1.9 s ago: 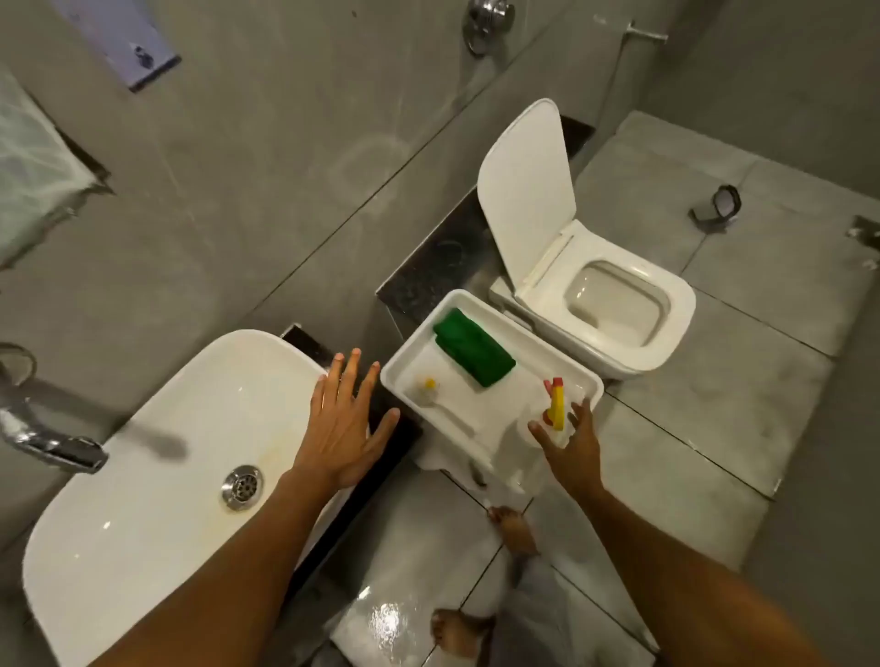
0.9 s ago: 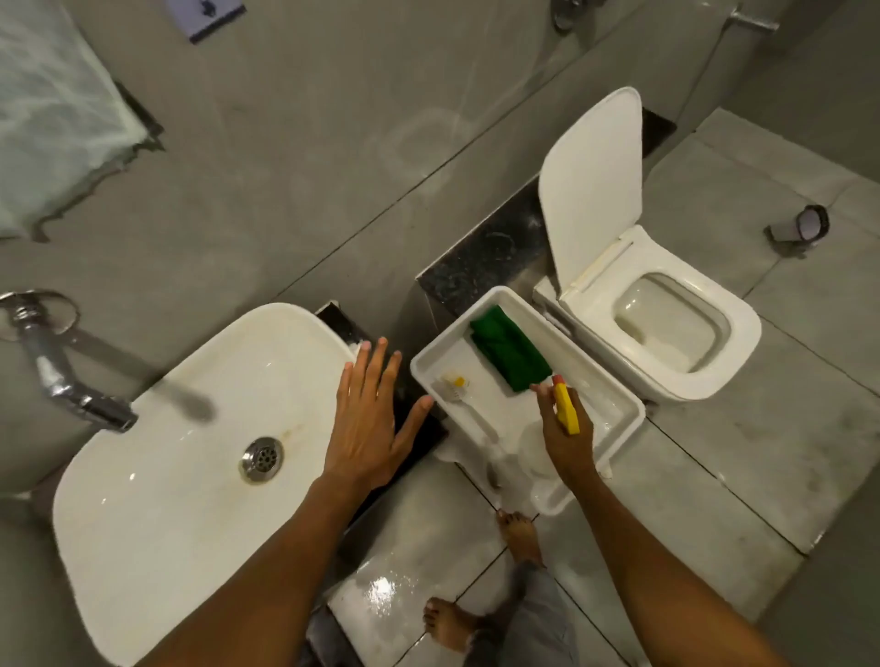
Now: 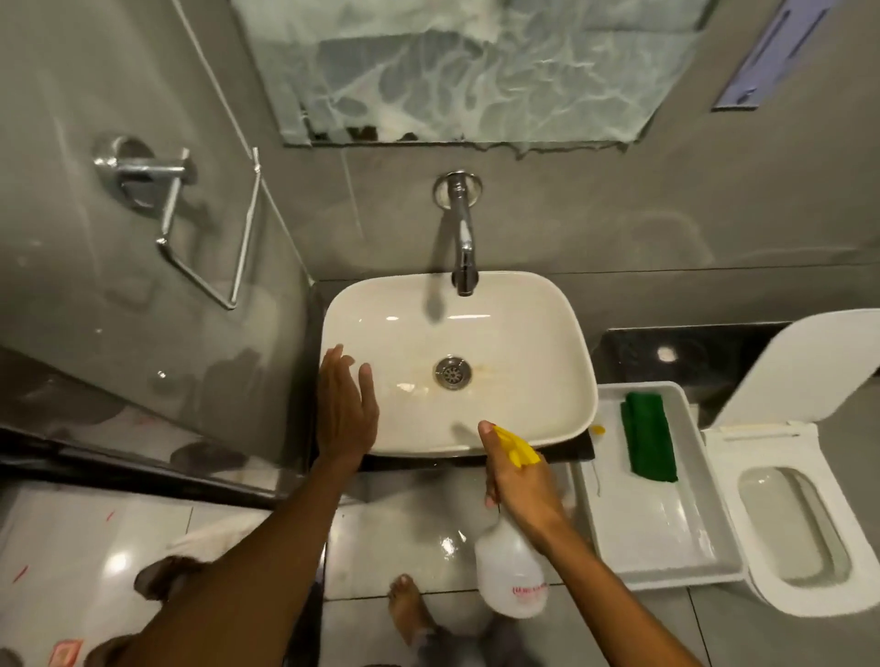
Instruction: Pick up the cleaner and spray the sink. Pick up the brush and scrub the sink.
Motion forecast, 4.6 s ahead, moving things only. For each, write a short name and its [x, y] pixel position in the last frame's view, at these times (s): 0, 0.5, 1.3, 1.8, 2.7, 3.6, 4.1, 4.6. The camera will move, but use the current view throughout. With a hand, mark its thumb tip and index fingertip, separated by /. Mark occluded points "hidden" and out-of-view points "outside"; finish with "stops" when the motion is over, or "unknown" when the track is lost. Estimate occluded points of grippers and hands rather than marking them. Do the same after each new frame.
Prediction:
spray bottle with yellow and red trigger: [512, 539] [486, 543] [518, 548] [464, 540] [602, 522] [693, 508] [686, 523] [690, 526]
left hand: [364, 370]/[355, 366] [355, 373]/[355, 372] [366, 372]/[360, 374] [367, 370]/[358, 370] [475, 398]/[450, 369] [628, 412]/[610, 373] stops
right hand: [490, 423]/[479, 458] [473, 424]/[462, 449] [534, 435]/[522, 441] [458, 427]/[444, 439] [627, 434]/[611, 450] [707, 473]/[708, 471] [700, 510]/[740, 536] [599, 457]/[609, 455]

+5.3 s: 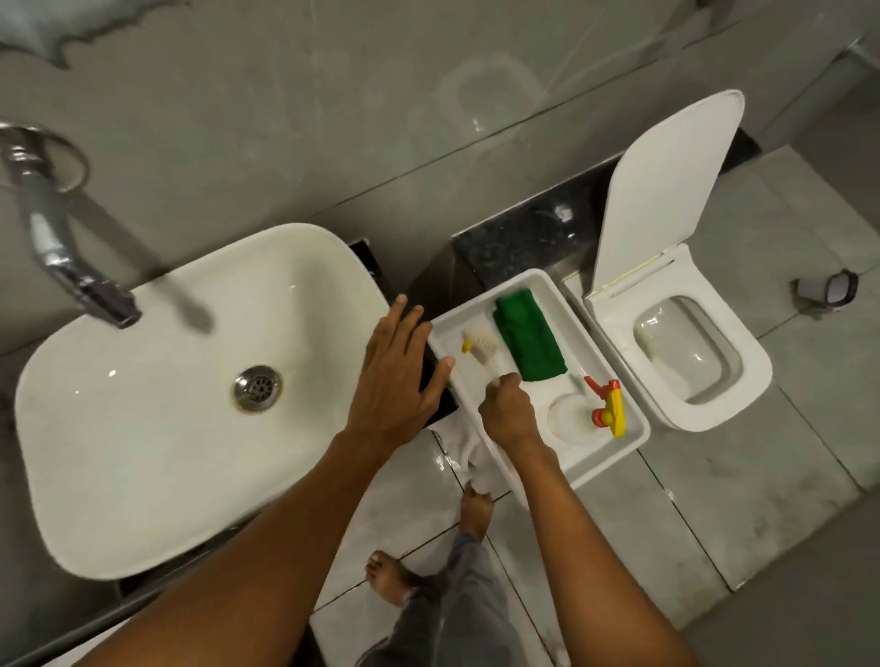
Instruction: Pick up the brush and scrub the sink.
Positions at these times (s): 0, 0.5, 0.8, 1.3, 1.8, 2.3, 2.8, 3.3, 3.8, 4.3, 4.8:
white scrub brush with yellow tip: [490, 362] [345, 318] [287, 346] [291, 346] [193, 438] [315, 358] [159, 424] [322, 368] [248, 421] [284, 335] [282, 431]
left hand: [449, 355]/[427, 322] [221, 408]/[202, 393] [118, 449]/[79, 421] [69, 449]/[56, 433] [78, 446]/[65, 437] [79, 447]/[70, 438] [63, 454]/[62, 442] [67, 455]/[66, 444] [71, 455]/[71, 444] [71, 454]/[77, 446] [60, 457]/[71, 451]
right hand: [493, 393]/[502, 391] [362, 349]/[366, 359] [310, 362]/[329, 368] [304, 367]/[325, 372] [208, 445]/[247, 449] [333, 365]/[362, 370] [176, 434]/[211, 435] [343, 371]/[375, 371] [274, 420]/[299, 420] [296, 340]/[327, 351] [308, 431]/[335, 432]

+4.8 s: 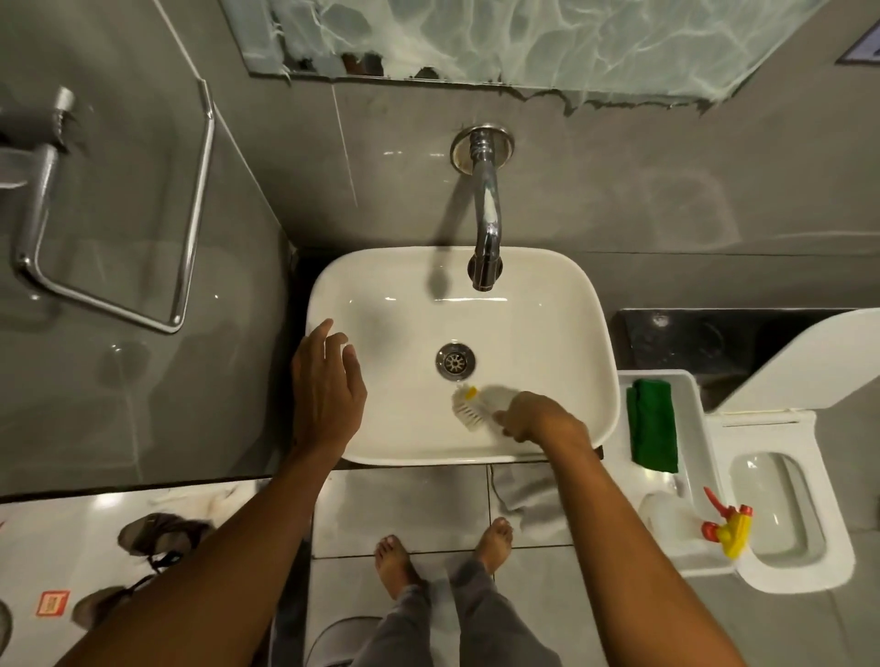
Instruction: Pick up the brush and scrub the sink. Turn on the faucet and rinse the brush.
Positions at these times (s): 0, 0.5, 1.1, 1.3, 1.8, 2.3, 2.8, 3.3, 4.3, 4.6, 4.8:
white scrub brush with yellow tip: [478, 408] [439, 392] [487, 353] [497, 346] [472, 359] [483, 351] [484, 352] [503, 354] [497, 356] [489, 359] [494, 363]
left hand: [343, 349]/[342, 347] [359, 357]/[353, 352] [512, 262]/[473, 299] [508, 264]/[479, 278] [504, 272]/[467, 284] [503, 271]/[474, 286] [504, 271]/[472, 287] [513, 266]/[465, 287] [507, 263]/[467, 276] [509, 263]/[469, 275] [506, 272]/[457, 279]
right hand: [500, 419]/[511, 429] [460, 405]/[466, 411] [500, 366]/[503, 391] [508, 365]/[505, 387] [488, 379]/[485, 402] [508, 373]/[478, 396] [502, 372]/[492, 389] [509, 371]/[494, 383] [499, 376]/[491, 413] [500, 380]/[485, 400] [501, 384]/[485, 406]

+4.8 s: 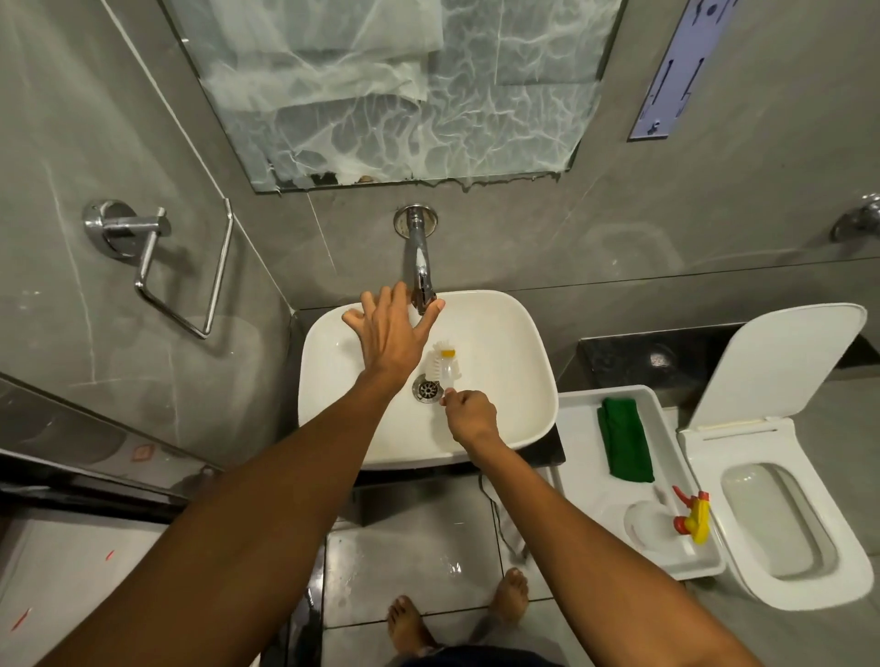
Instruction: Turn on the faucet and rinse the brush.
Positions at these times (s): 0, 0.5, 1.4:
white scrub brush with yellow tip: [445, 374] [543, 357] [572, 436]
left hand: [436, 298]/[405, 309] [504, 366]/[483, 383] [590, 411]/[574, 375]
right hand: [451, 388]/[444, 411] [553, 381]/[537, 387] [586, 446]/[576, 459]

